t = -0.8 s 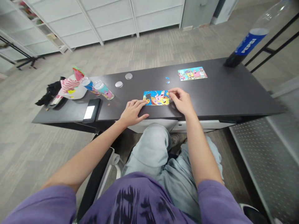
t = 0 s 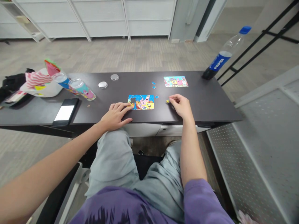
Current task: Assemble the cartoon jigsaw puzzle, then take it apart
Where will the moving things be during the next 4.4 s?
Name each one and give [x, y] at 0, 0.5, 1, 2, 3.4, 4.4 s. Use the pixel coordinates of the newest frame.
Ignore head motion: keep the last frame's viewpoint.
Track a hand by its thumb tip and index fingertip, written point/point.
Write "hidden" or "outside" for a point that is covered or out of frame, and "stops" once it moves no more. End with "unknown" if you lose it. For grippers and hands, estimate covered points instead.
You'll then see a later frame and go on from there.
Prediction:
yellow and blue puzzle piece: [167, 101] [153, 83] [149, 86] hidden [139, 85] [140, 84]
blue puzzle piece with yellow tip: [154, 87] [154, 87] [154, 87] [154, 87] [152, 89] [144, 88]
left hand: [131, 119]/[135, 109] [132, 120]/[133, 105] [135, 74]/[133, 76] [143, 86]/[143, 86] [143, 86]/[143, 86] [141, 83]/[143, 81]
right hand: [169, 99]/[169, 99] [156, 86]/[155, 85] [148, 84]/[150, 83] [152, 81]/[156, 82] [152, 92]/[154, 89] [142, 89]/[145, 88]

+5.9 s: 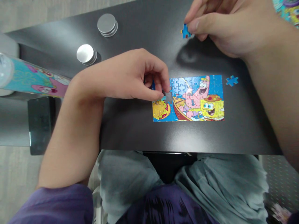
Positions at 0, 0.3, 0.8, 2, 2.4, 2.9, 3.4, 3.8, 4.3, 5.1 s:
blue puzzle piece with yellow tip: [186, 31] [186, 31] [184, 33] [163, 88] [163, 98] [163, 98] [164, 99] [164, 101] [163, 89] [167, 91]
left hand: [166, 100]/[166, 97] [171, 105]/[164, 96] [174, 108]/[164, 95] [149, 44]/[148, 45] [151, 45]/[150, 46] [155, 45]/[151, 47] [153, 45]/[152, 47] stops
right hand: [155, 19]/[165, 10] [172, 35]/[187, 16] [156, 22]/[164, 15] [168, 86]/[166, 88] [166, 93]/[162, 98] [167, 96]/[162, 98] [170, 106]/[160, 101] [171, 103]/[165, 103] [170, 91]/[160, 89] [170, 88]/[161, 92]

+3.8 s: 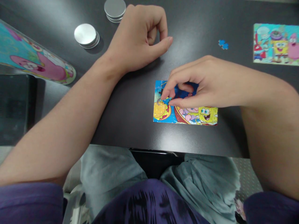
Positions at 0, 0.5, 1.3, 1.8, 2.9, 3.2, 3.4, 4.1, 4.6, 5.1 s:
blue puzzle piece with yellow tip: [166, 101] [167, 90] [170, 92] [170, 95] [172, 91] [171, 92] [171, 93] [170, 95] [170, 89] [171, 91]
right hand: [172, 103]/[166, 103] [173, 92]/[164, 89] [173, 90]/[163, 92] [171, 94]/[166, 93] [173, 88]/[165, 90] [171, 92]/[167, 90] [171, 93]/[166, 89] [171, 98]/[166, 90] [169, 97]/[164, 90] [170, 93]/[167, 91]

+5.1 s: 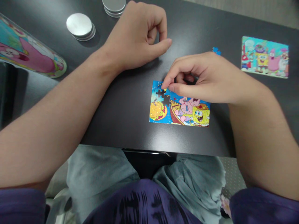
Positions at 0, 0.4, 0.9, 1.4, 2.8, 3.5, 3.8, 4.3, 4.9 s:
blue puzzle piece with yellow tip: [167, 91] [167, 95] [166, 98] [170, 86] [166, 102] stops
blue puzzle piece: hidden hidden hidden hidden hidden hidden [221, 96] [214, 95] [213, 91]
left hand: [161, 47]/[157, 46] [162, 45]/[158, 46] [160, 44]/[157, 45] [160, 43]/[161, 46] [160, 47]/[156, 48] [160, 46]/[157, 45] [164, 48]/[157, 47] [164, 46]/[155, 48] [167, 47]/[156, 48]
right hand: [166, 94]/[164, 92] [169, 99]/[165, 95] [167, 107]/[164, 96] [173, 92]/[168, 90] [165, 103]/[158, 95] [164, 98]/[165, 92] [203, 67]/[212, 63] [217, 98]/[219, 95] [216, 93]/[217, 91]

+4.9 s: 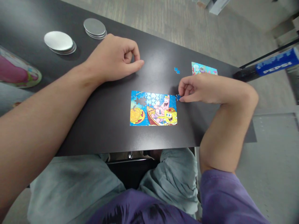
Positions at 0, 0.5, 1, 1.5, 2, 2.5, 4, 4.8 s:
blue puzzle piece: [178, 98] [179, 96] [147, 91] [138, 96] [137, 96] [139, 101] stops
right hand: [181, 99]/[181, 98] [176, 99]/[180, 95] [143, 97]/[144, 92] [135, 102]/[133, 96] [134, 102]/[133, 96] [138, 106]/[139, 102] [138, 102]/[142, 100] [174, 74]/[177, 70]

